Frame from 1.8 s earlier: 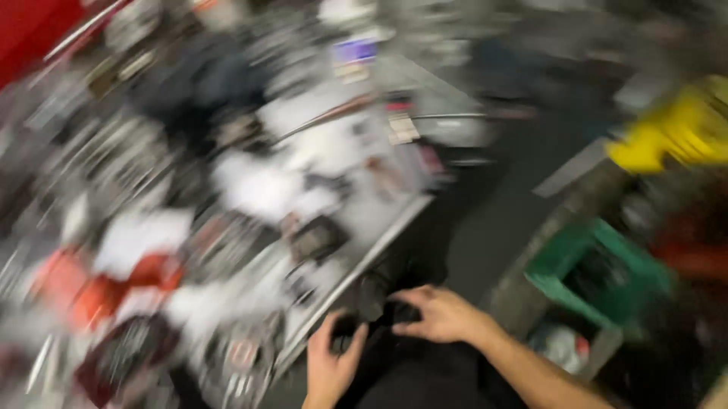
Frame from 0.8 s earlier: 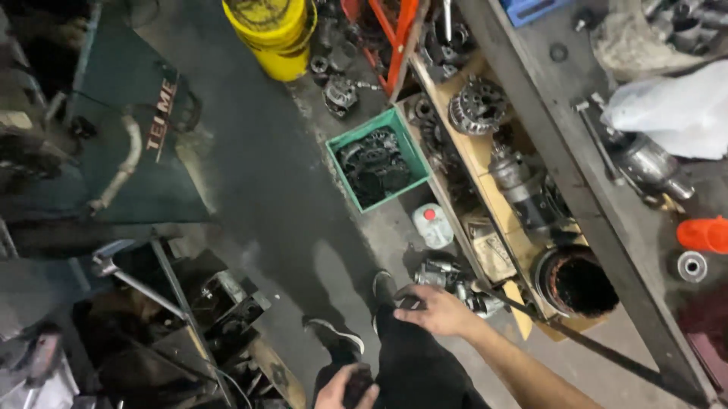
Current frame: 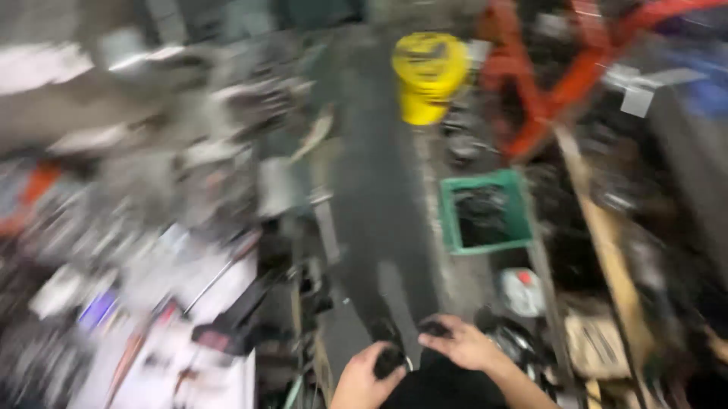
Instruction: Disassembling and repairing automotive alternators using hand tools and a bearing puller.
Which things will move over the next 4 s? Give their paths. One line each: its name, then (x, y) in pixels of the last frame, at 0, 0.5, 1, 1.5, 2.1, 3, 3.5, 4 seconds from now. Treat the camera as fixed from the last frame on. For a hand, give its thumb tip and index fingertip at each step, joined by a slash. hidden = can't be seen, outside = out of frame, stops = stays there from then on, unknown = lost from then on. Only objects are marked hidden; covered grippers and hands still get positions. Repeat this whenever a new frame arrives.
left hand: (403, 371)/(395, 350) outside outside outside outside outside outside outside
right hand: (422, 342)/(423, 327) (332, 328)/(330, 324) (269, 378)/(265, 373) outside/(175, 397) outside outside outside outside

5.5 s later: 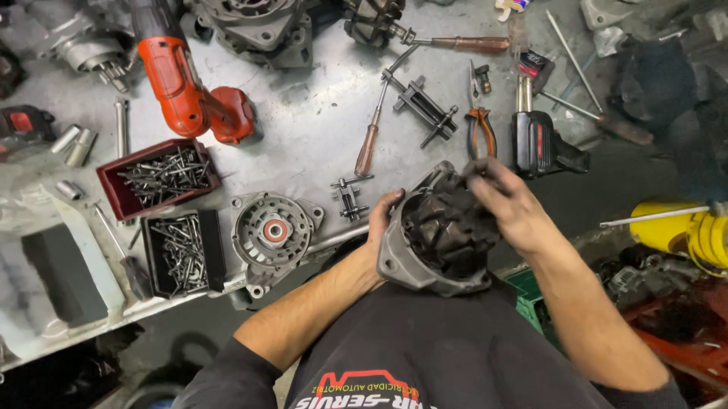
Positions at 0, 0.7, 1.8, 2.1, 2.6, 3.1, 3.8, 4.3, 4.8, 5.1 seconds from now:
dark claw-pole alternator rotor: (450, 231) (461, 273) (433, 305) (459, 281) (459, 231) (437, 204) (407, 178) (414, 204) stops
grey alternator front housing with bearing: (430, 236) (435, 252) (415, 283) (424, 274) (428, 236) (430, 212) (401, 189) (404, 213) stops
left hand: (401, 192)/(440, 198) (397, 183)/(457, 192) (402, 213)/(447, 217) (413, 200)/(452, 205) (409, 185)/(417, 183) (368, 221)/(376, 198) (369, 199)/(358, 178) (389, 205)/(378, 188) (611, 262)/(608, 251) outside
right hand: (470, 196)/(463, 173) (479, 270)/(463, 230) (457, 311)/(436, 274) (487, 270)/(464, 235) (492, 204)/(471, 188) (460, 179)/(450, 165) (425, 141)/(432, 126) (569, 240)/(552, 234) outside outside

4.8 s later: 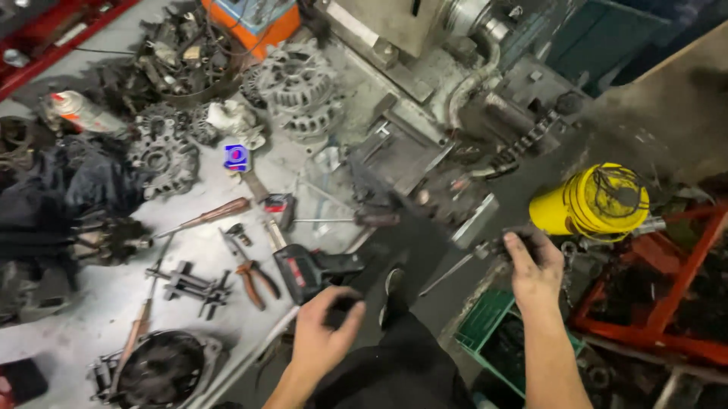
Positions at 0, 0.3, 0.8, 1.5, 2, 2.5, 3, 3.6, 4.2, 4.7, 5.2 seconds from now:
large two-jaw bearing puller: (191, 286) (191, 286) (191, 286) (191, 286) (186, 310) (200, 337) (263, 355) (256, 367) (271, 357) (276, 366) (274, 381)
left hand: (360, 307)/(355, 297) (445, 262)/(437, 250) (430, 231)/(421, 225) (247, 273)/(228, 278) (168, 302)/(146, 316) (201, 329)/(178, 333) (270, 371)/(267, 345) (281, 361)/(264, 340) (281, 362)/(260, 342) (292, 381)/(271, 353) (295, 390)/(273, 358)
right hand: (512, 236)/(512, 233) (517, 195)/(513, 194) (510, 187)/(508, 185) (517, 184)/(516, 179) (522, 179)/(515, 170) (355, 300)/(342, 283) (291, 367)/(281, 338) (297, 377)/(288, 356) (315, 368)/(315, 329) (323, 391)/(303, 340) (322, 389)/(319, 376)

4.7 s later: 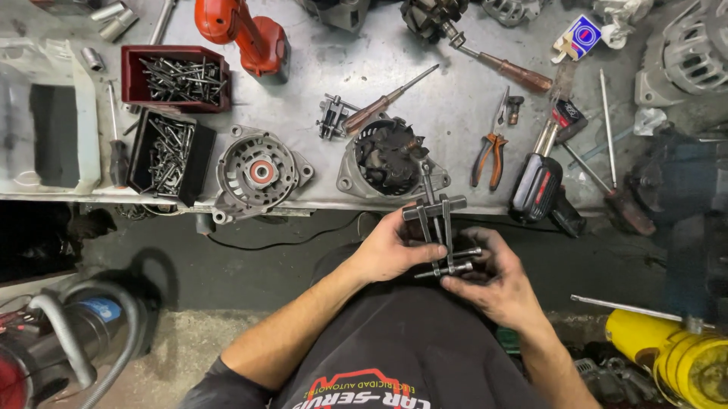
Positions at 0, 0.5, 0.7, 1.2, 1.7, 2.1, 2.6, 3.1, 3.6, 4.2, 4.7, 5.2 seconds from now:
large two-jaw bearing puller: (438, 229) (427, 240) (426, 238) (431, 234) (431, 248) (432, 250) (433, 256) (425, 254) (419, 255) (418, 252) (437, 285) (533, 258)
left hand: (441, 253)/(443, 218) (431, 259)/(435, 221) (426, 259)/(433, 223) (428, 256)/(429, 215) (435, 258)/(436, 234) (438, 261)/(438, 239) (441, 251)/(440, 244) (439, 249)/(435, 239) (438, 251)/(434, 238) (437, 248)/(434, 234) (458, 284)/(456, 265) (565, 300)/(571, 286)
right hand: (447, 283)/(463, 236) (451, 282)/(452, 272) (443, 291)/(453, 248) (449, 280)/(465, 237) (459, 263)/(461, 269) (459, 270)/(465, 258) (453, 278)/(459, 266) (454, 273)/(454, 274) (444, 269)/(442, 278) (442, 285)/(453, 271) (459, 319)/(460, 306) (543, 329)/(545, 315)

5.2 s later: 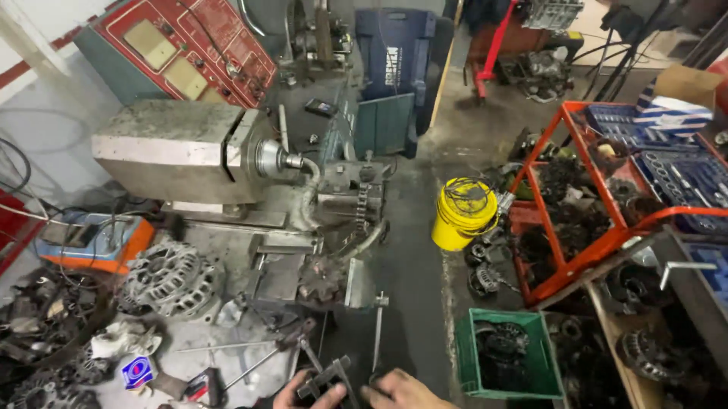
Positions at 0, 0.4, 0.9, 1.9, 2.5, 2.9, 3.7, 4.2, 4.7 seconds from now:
large two-jaw bearing puller: (328, 384) (346, 355) (311, 312) (296, 284) (302, 274) (297, 275) (292, 289) stops
left hand: (341, 388)/(334, 375) (348, 343)/(332, 331) (323, 312)/(294, 304) (312, 303)/(283, 273) (306, 287)/(282, 263) (302, 295)/(283, 276) (307, 324)/(259, 298) (313, 327)/(265, 301) (313, 334)/(269, 306)
right hand: (375, 400)/(368, 389) (378, 342)/(379, 344) (352, 342)/(330, 300) (316, 316)/(319, 293) (318, 303)/(312, 283) (318, 304)/(322, 284) (314, 307)/(302, 293) (307, 297)/(317, 293) (311, 319)/(309, 297)

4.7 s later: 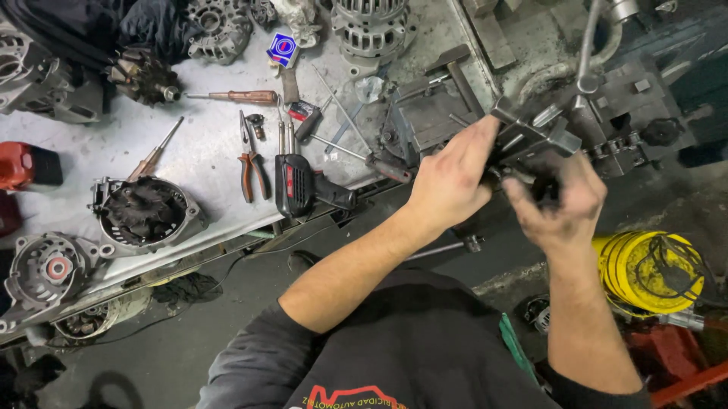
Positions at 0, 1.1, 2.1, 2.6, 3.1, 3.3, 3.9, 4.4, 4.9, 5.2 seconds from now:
right hand: (505, 173)/(529, 156) (509, 168)/(517, 167) (509, 172)/(517, 167) (508, 171)/(516, 167) (505, 172)/(517, 171) (503, 177)/(517, 167) (557, 167)/(556, 159) (574, 158)/(559, 124) (525, 165)/(537, 150) (526, 166)/(525, 159)

